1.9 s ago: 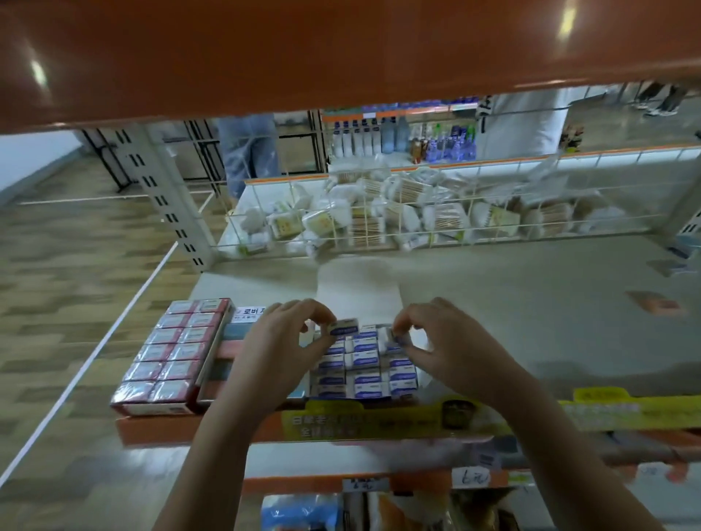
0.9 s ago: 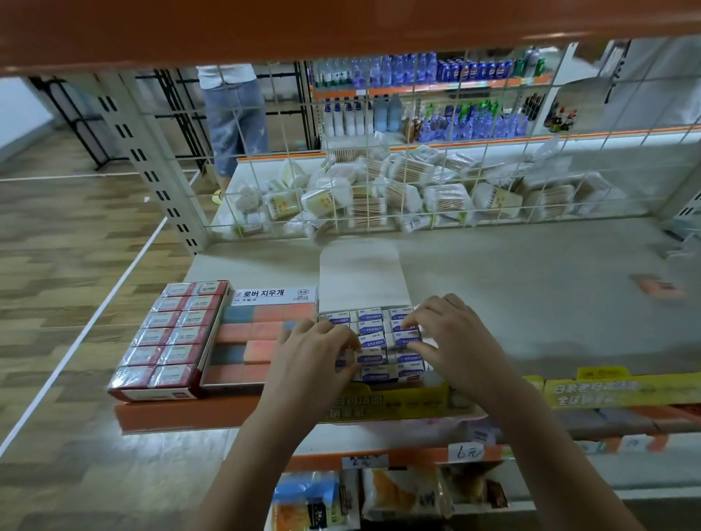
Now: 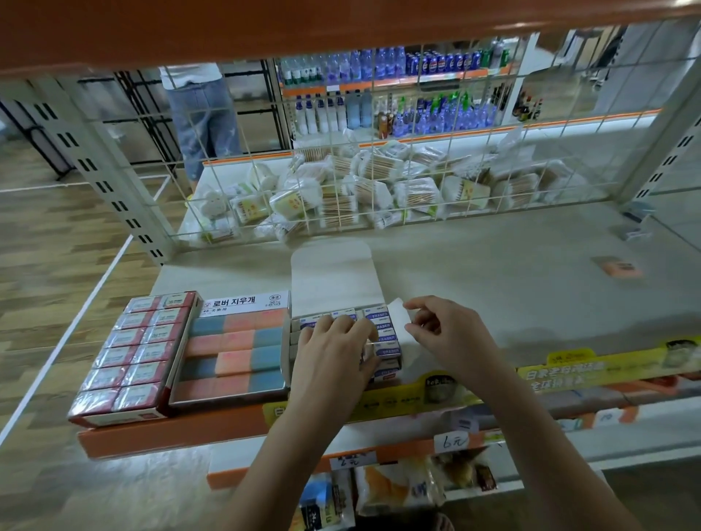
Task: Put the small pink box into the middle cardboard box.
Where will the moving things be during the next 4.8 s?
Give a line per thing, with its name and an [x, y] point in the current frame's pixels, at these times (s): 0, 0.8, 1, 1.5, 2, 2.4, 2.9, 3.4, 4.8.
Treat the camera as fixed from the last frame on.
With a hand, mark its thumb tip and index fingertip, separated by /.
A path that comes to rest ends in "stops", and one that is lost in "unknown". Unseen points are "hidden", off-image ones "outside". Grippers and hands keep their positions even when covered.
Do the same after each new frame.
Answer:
small pink box (eraser): [618, 267] [618, 267] [618, 267] [620, 269] [617, 262] [540, 270] [433, 301] [290, 327] [220, 364]
white eraser with navy sleeve: [632, 233] [632, 233] [632, 233] [632, 240] [639, 231] [575, 253] [472, 289] [362, 303] [346, 326]
left hand: [383, 342]/[377, 322] [592, 279]/[580, 265] [633, 280]/[624, 260] [633, 260]/[608, 256] [623, 261]/[614, 250] [534, 264]/[542, 273] [423, 299]/[436, 292] [290, 339]/[295, 308] [227, 352]/[229, 337]
right hand: [406, 321]/[402, 300] [577, 293]/[570, 274] [643, 283]/[635, 267] [652, 239]/[632, 221] [622, 228]/[625, 222] [580, 263]/[578, 249] [480, 303]/[475, 287] [365, 316]/[366, 298] [348, 338]/[343, 324]

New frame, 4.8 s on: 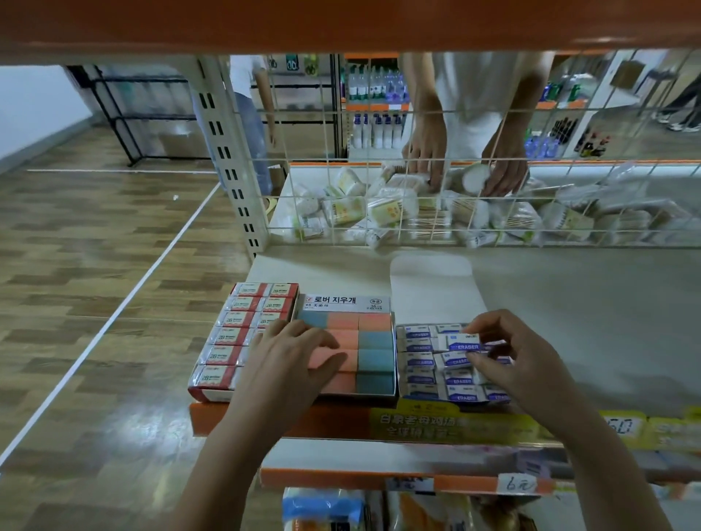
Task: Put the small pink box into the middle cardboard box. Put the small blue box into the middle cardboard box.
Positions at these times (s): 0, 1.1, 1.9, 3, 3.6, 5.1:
left hand: [347, 348]/[343, 334] [400, 347]/[392, 348] [577, 307]/[562, 286] outside outside outside
right hand: [464, 354]/[467, 339] [413, 375]/[420, 363] [552, 328]/[550, 307] outside outside outside

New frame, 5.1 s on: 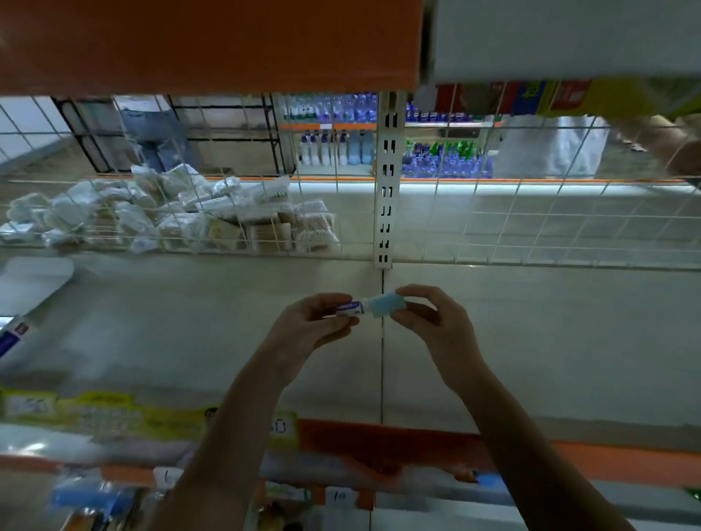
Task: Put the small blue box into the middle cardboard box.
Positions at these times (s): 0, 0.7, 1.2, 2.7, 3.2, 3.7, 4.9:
small light blue box (eraser): [384, 304] [390, 316] [381, 332] outside outside outside outside
white eraser with navy sleeve: [349, 309] [351, 311] [348, 323] outside outside outside hidden
left hand: [346, 318]/[351, 300] [344, 308]/[357, 295] [354, 336]/[359, 313] outside outside outside outside
right hand: [396, 314]/[399, 292] [403, 314]/[393, 299] [379, 340]/[374, 312] outside outside outside outside

